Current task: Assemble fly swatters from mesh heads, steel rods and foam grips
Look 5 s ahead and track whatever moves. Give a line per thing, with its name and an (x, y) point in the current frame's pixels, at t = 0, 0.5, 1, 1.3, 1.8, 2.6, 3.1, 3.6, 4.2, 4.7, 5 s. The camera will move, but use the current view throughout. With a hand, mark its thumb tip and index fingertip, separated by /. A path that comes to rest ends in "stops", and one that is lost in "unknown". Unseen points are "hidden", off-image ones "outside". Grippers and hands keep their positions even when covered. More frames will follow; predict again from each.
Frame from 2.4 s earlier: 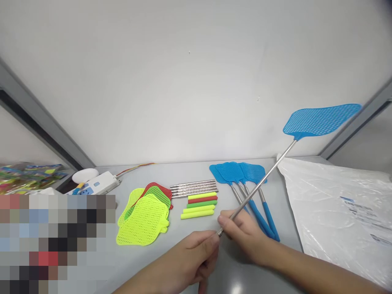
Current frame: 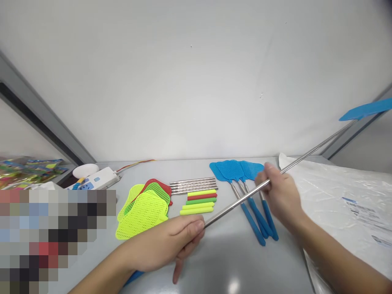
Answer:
blue telescopic fly swatter: (279, 174) (298, 168) (285, 171) (283, 178) (276, 175) (244, 188) (236, 196) (228, 195) (240, 166) (259, 187) (255, 191)
left hand: (207, 222)/(193, 248) (199, 215)/(194, 236) (202, 210)/(200, 231) (208, 217)/(205, 238) (208, 216)/(208, 236) (205, 212)/(206, 233) (205, 213)/(207, 234) (205, 208)/(204, 231) (199, 211)/(202, 209) (219, 253)/(223, 256) (219, 252)/(220, 257)
right hand: (264, 166)/(271, 192) (316, 142)/(319, 164) (270, 164)/(251, 171) (245, 184)/(220, 194) (295, 159)/(269, 160) (259, 174)/(232, 175) (268, 170)/(261, 180) (249, 181)/(237, 187) (247, 185)/(249, 196) (261, 192)/(266, 201) (257, 192)/(263, 201)

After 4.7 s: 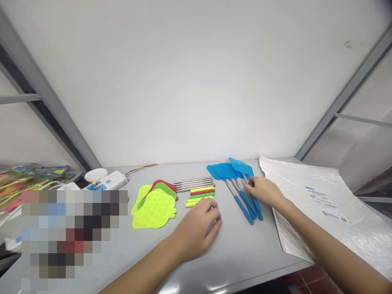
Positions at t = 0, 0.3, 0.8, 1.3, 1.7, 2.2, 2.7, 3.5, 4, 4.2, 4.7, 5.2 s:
steel telescopic rod: (194, 180) (194, 180) (194, 180) (194, 180) (194, 180) (194, 180) (195, 181) (228, 165) (229, 176) (224, 181) (220, 198) (221, 197)
lime foam grip: (200, 200) (200, 200) (200, 200) (200, 200) (200, 200) (200, 200) (203, 202) (210, 205) (213, 211) (213, 212) (215, 216) (216, 215)
left hand: (219, 222)/(222, 225) (220, 223)/(220, 228) (219, 222)/(218, 227) (218, 222)/(218, 226) (217, 223)/(217, 224) (201, 209)/(197, 209) (193, 214)/(192, 212) (214, 210)/(212, 208) (216, 215)/(214, 213) (216, 216)/(212, 218) (218, 220)/(213, 223) (221, 220)/(220, 220)
right hand: (248, 184)/(252, 191) (245, 185)/(250, 192) (245, 193)/(255, 202) (242, 198)/(250, 206) (233, 195)/(242, 204) (196, 191)/(198, 195) (190, 181)/(191, 181) (219, 162)/(221, 162) (217, 173)/(217, 174) (211, 181)/(209, 182) (211, 183)/(209, 194) (210, 179)/(216, 200)

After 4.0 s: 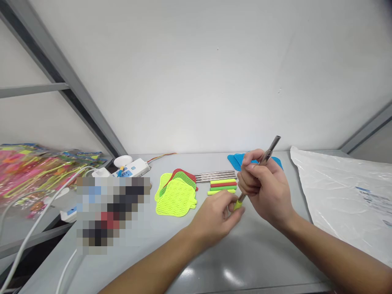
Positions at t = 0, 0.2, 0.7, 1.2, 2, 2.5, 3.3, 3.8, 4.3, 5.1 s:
steel telescopic rod: (260, 168) (254, 175) (249, 193) (250, 193) (246, 196) (247, 198) (256, 202) (230, 178) (236, 181) (234, 185)
lime foam grip: (237, 206) (238, 207) (238, 210) (239, 209) (238, 212) (235, 221) (236, 228) (224, 211) (225, 198) (226, 197)
lime mesh swatter head: (176, 198) (176, 198) (176, 198) (176, 198) (176, 198) (176, 198) (173, 200) (236, 130) (262, 146) (264, 147)
left hand: (242, 210)/(239, 209) (242, 212)/(237, 213) (244, 216)/(238, 219) (247, 216)/(245, 216) (247, 216)/(248, 214) (243, 227)/(235, 232) (246, 242)/(238, 247) (231, 206)/(227, 213) (231, 199)/(228, 207) (232, 198)/(231, 209)
right hand: (248, 165)/(249, 166) (241, 173)/(239, 176) (241, 176)/(239, 190) (240, 171)/(247, 196) (234, 182)/(242, 204) (243, 164)/(220, 173) (179, 193)/(191, 188) (243, 141)/(243, 143) (265, 152)/(266, 168) (262, 154)/(261, 167)

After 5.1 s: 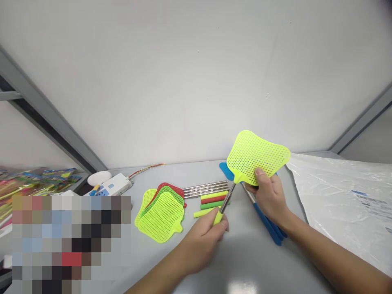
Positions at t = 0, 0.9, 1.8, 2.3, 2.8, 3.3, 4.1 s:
steel telescopic rod: (228, 198) (223, 204) (226, 208) (240, 201) (241, 190) (268, 185) (293, 170)
lime foam grip: (217, 220) (213, 222) (214, 250) (198, 284) (191, 283) (183, 286) (164, 274)
lime mesh swatter head: (257, 158) (248, 163) (244, 164) (276, 143) (284, 126) (367, 98) outside
left hand: (225, 218)/(225, 231) (225, 212)/(220, 235) (224, 213)/(230, 233) (229, 220)/(230, 244) (226, 215)/(231, 240) (233, 225)/(227, 251) (222, 226)/(210, 250)
right hand: (255, 166)/(255, 180) (242, 178)/(256, 193) (226, 189)/(213, 202) (258, 158)/(244, 170) (247, 172)/(230, 187) (295, 146)/(275, 162) (319, 135)/(307, 153)

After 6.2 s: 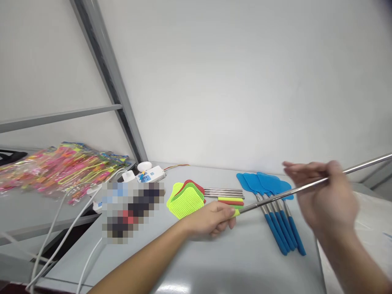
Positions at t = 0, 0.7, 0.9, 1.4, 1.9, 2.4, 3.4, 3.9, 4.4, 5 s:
steel telescopic rod: (318, 182) (305, 202) (303, 206) (283, 208) (263, 216) (307, 203) (270, 197) hidden hidden hidden
lime foam grip: (228, 215) (233, 219) (231, 217) (240, 219) (242, 230) (291, 223) (280, 215) (285, 226) (290, 240) (290, 240)
lime mesh swatter head: hidden outside outside (362, 193) (305, 194) (373, 161) (256, 179) (259, 182) stops
steel telescopic rod: (223, 189) (223, 189) (223, 189) (223, 189) (223, 189) (223, 189) (223, 189) (223, 189) (223, 190) (223, 172)
lime foam grip: (227, 208) (227, 208) (227, 208) (227, 208) (227, 208) (227, 208) (227, 208) (229, 215) (241, 222) (222, 202)
left hand: (237, 207)/(233, 228) (240, 213)/(233, 231) (237, 212)/(228, 228) (245, 214)/(236, 232) (248, 217)/(239, 238) (255, 229)/(255, 227) (232, 209)/(233, 213) (230, 218)/(225, 216) (247, 228)/(241, 224) (227, 200)/(228, 210)
right hand: (327, 166)/(306, 174) (296, 181)/(269, 181) (372, 173)/(328, 167) (342, 182)/(294, 167) (281, 185)/(258, 171) (284, 202)/(277, 211) (276, 205)/(275, 206) (239, 189)/(239, 194) (219, 188)/(219, 191) (221, 175)/(219, 176)

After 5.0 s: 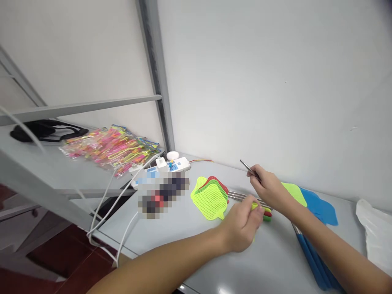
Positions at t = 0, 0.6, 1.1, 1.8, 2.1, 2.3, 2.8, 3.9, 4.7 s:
steel telescopic rod: (255, 175) (351, 248) (307, 285) (265, 279) (254, 271) (250, 261) (244, 248) (200, 212) (224, 223)
lime foam grip: (254, 207) (243, 248) (240, 274) (241, 263) (239, 262) (239, 261) (236, 258) (198, 238) (213, 248)
lime mesh swatter head: (210, 201) (210, 201) (210, 201) (210, 201) (210, 201) (210, 201) (210, 201) (214, 199) (264, 188)
left hand: (262, 207)/(260, 217) (257, 248)/(248, 258) (264, 269)/(239, 277) (258, 259)/(248, 271) (252, 259)/(250, 275) (252, 260)/(258, 268) (248, 255)/(252, 267) (209, 226)/(209, 240) (227, 239)/(222, 253)
right hand: (253, 177)/(250, 178) (310, 209)/(315, 212) (273, 248)/(274, 266) (252, 224)/(247, 244) (247, 226)/(243, 248) (244, 232)/(242, 252) (230, 231)/(227, 247) (213, 193)/(217, 182) (273, 188)/(257, 178)

